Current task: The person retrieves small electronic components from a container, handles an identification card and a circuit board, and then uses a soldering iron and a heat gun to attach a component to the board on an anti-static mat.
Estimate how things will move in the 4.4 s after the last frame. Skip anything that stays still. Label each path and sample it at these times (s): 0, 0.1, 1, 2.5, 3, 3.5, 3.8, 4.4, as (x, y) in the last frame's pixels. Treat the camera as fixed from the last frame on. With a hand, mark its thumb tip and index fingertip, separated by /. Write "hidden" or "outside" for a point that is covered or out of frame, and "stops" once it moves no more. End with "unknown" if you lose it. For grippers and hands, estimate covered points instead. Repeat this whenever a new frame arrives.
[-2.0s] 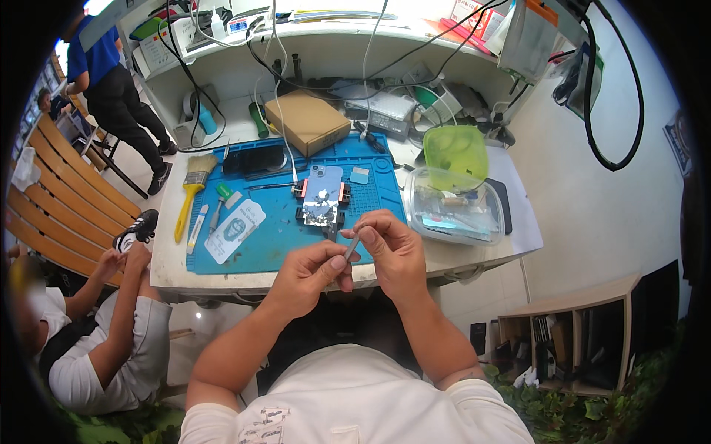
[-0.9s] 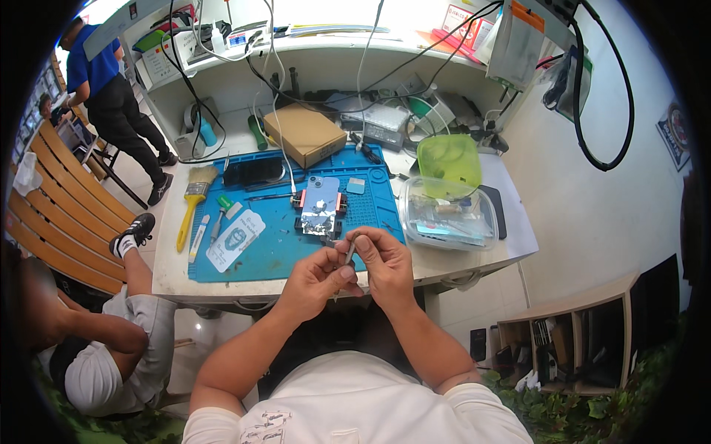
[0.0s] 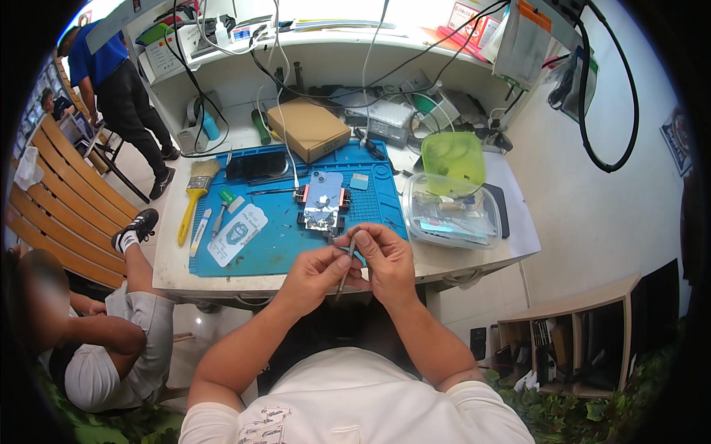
right hand: (360, 235)/(351, 232) (361, 235)/(351, 231) (366, 235)/(347, 233) (368, 227)/(353, 221) (369, 228)/(352, 225) (369, 228)/(353, 226) (376, 225)/(358, 227) (369, 231)/(349, 231)

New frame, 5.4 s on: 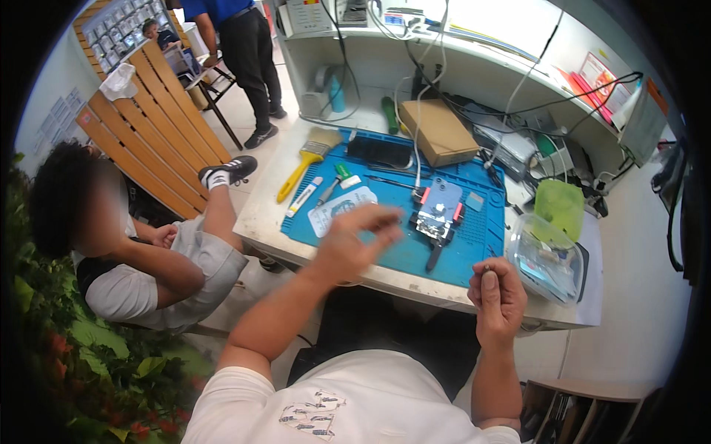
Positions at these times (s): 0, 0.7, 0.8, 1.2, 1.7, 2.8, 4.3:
slim metal craft knife handle: (489, 272) (474, 289) (475, 282) (479, 262) (478, 247) (469, 255) (466, 262)
clear blade case with yellow and white label: (304, 195) (305, 197) (305, 197) (369, 215) (437, 218) (429, 232) (438, 219)
left hand: (395, 234)/(398, 215) (303, 187)/(307, 172) (306, 181)/(314, 158) (394, 225)/(406, 203) (464, 239)/(465, 225) (460, 250)/(458, 234) (457, 247)/(453, 231)
right hand: (492, 275)/(480, 274) (461, 287)/(461, 281) (463, 283)/(463, 275) (476, 264)/(476, 256) (476, 257)/(475, 248) (464, 262)/(468, 252) (462, 267)/(464, 261)

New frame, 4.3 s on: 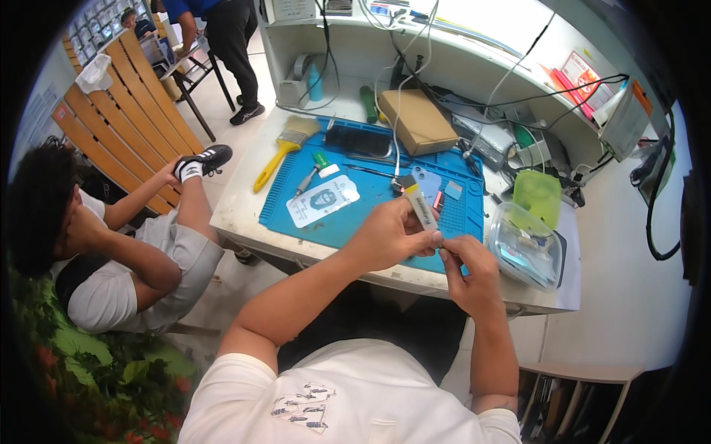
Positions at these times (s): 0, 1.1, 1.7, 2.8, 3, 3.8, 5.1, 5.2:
slim metal craft knife handle: (448, 250) (467, 261) (458, 256) (444, 245) (444, 246) (445, 229) hidden hidden
clear blade case with yellow and white label: (420, 208) hidden hidden (468, 171) (470, 171) (471, 173) (454, 172) (453, 172)
left hand: (439, 236)/(434, 219) (331, 207)/(324, 205) (338, 195)/(339, 182) (438, 198)/(430, 198) (439, 199)/(430, 199) (443, 201)/(432, 203) (384, 206)/(376, 202) (375, 209)/(368, 205)
right hand: (444, 255)/(445, 248) (473, 230)/(462, 226) (466, 214)/(456, 211) (451, 213)/(448, 207) (450, 214)/(448, 207) (445, 216)/(446, 210) (445, 221)/(443, 216) (444, 222)/(442, 217)

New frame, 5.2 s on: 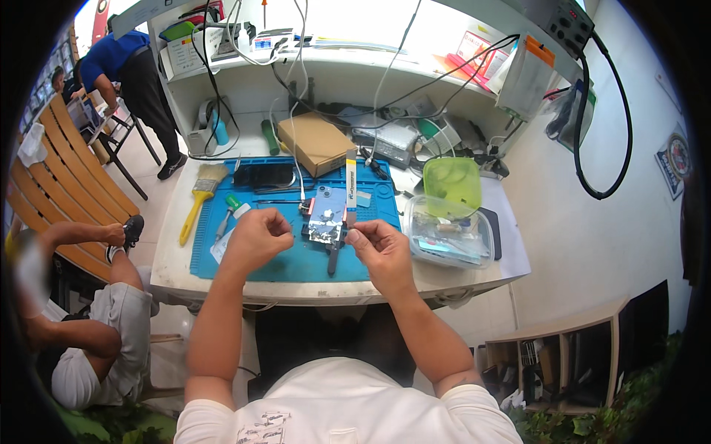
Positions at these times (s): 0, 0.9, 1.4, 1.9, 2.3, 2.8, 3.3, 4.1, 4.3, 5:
slim metal craft knife handle: hidden (357, 262) (353, 271) (346, 259) (341, 254) (343, 256) (346, 256) (357, 259) (358, 257) (356, 249)
clear blade case with yellow and white label: (351, 183) (329, 203) (301, 211) (300, 236) (292, 262) (298, 245) (277, 226) (242, 225) stops
small silver knife blade: hidden (297, 259) (297, 259) (297, 259) (297, 259) (297, 259) (297, 259) (298, 256) (298, 257) (314, 240)
left hand: (290, 236)/(283, 234) (296, 242)/(290, 233) (319, 220)/(327, 221) (325, 256)/(319, 242) (328, 259)/(324, 252) (328, 259)/(318, 244) (305, 241)/(294, 224) (296, 262)/(290, 256) (294, 263)/(290, 258) (312, 249)/(309, 236)
right hand: (352, 232)/(351, 228) (347, 240)/(344, 240) (345, 246)/(338, 248) (341, 256)/(337, 259) (342, 258)/(338, 260) (342, 262)/(341, 263) (347, 262)/(345, 259) (353, 263)/(348, 256) (356, 261)/(351, 254) (356, 256)/(353, 249)

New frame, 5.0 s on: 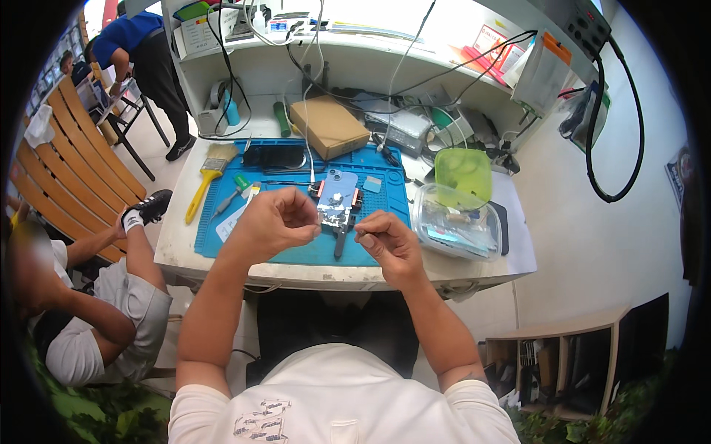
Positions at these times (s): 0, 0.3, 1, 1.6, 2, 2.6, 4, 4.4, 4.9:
slim metal craft knife handle: (362, 233) (358, 233) (359, 236) (359, 234) (359, 236) (356, 235) (353, 245) stops
small silver knife blade: (320, 222) (346, 220) (350, 224) (353, 221) (350, 221) (347, 227) (345, 240) (345, 244) (349, 246)
left hand: (318, 231)/(315, 218) (345, 229)/(343, 213) (349, 228)/(340, 221) (352, 225)/(343, 218) (350, 227)/(343, 221) (344, 227)/(339, 222) (341, 244)/(337, 234) (341, 245)/(339, 237) (348, 250)/(346, 241)
right hand: (362, 240)/(360, 232) (361, 240)/(357, 231) (365, 238)/(356, 231) (366, 237)/(356, 231) (362, 240)/(353, 235) (357, 238)/(352, 238) (357, 245)/(352, 250) (357, 248)/(355, 252) (359, 249)/(361, 252)

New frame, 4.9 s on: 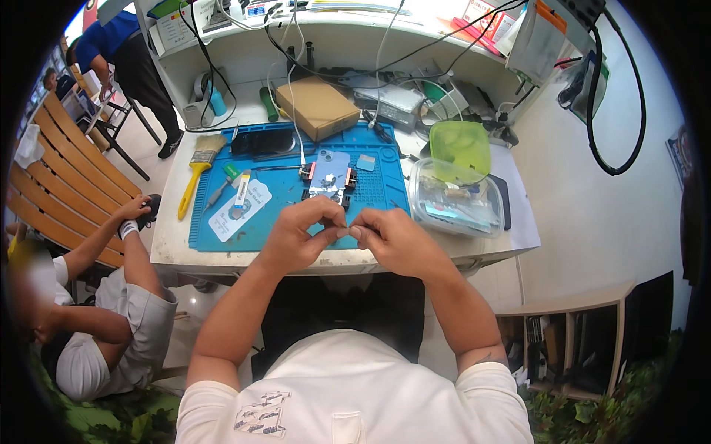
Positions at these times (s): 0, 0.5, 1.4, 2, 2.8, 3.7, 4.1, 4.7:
slim metal craft knife handle: (351, 230) (352, 228) (352, 219) (356, 224) (358, 218) (358, 205) (361, 207) (362, 218)
small silver knife blade: (344, 229) (347, 227) (346, 211) (349, 219) (349, 212) (351, 203) (350, 202) (350, 213)
left hand: (344, 232)/(341, 223) (348, 229)/(343, 223) (347, 217)/(342, 218) (350, 219)/(344, 222) (349, 209)/(344, 216) (346, 196)/(345, 204) (345, 196)/(346, 202) (344, 208)/(344, 210)
right hand: (355, 231)/(358, 234) (357, 230)/(359, 234) (354, 220)/(357, 231) (359, 229)/(361, 230) (361, 221)/(360, 214) (361, 207)/(356, 200) (357, 215)/(356, 207) (358, 224)/(358, 218)

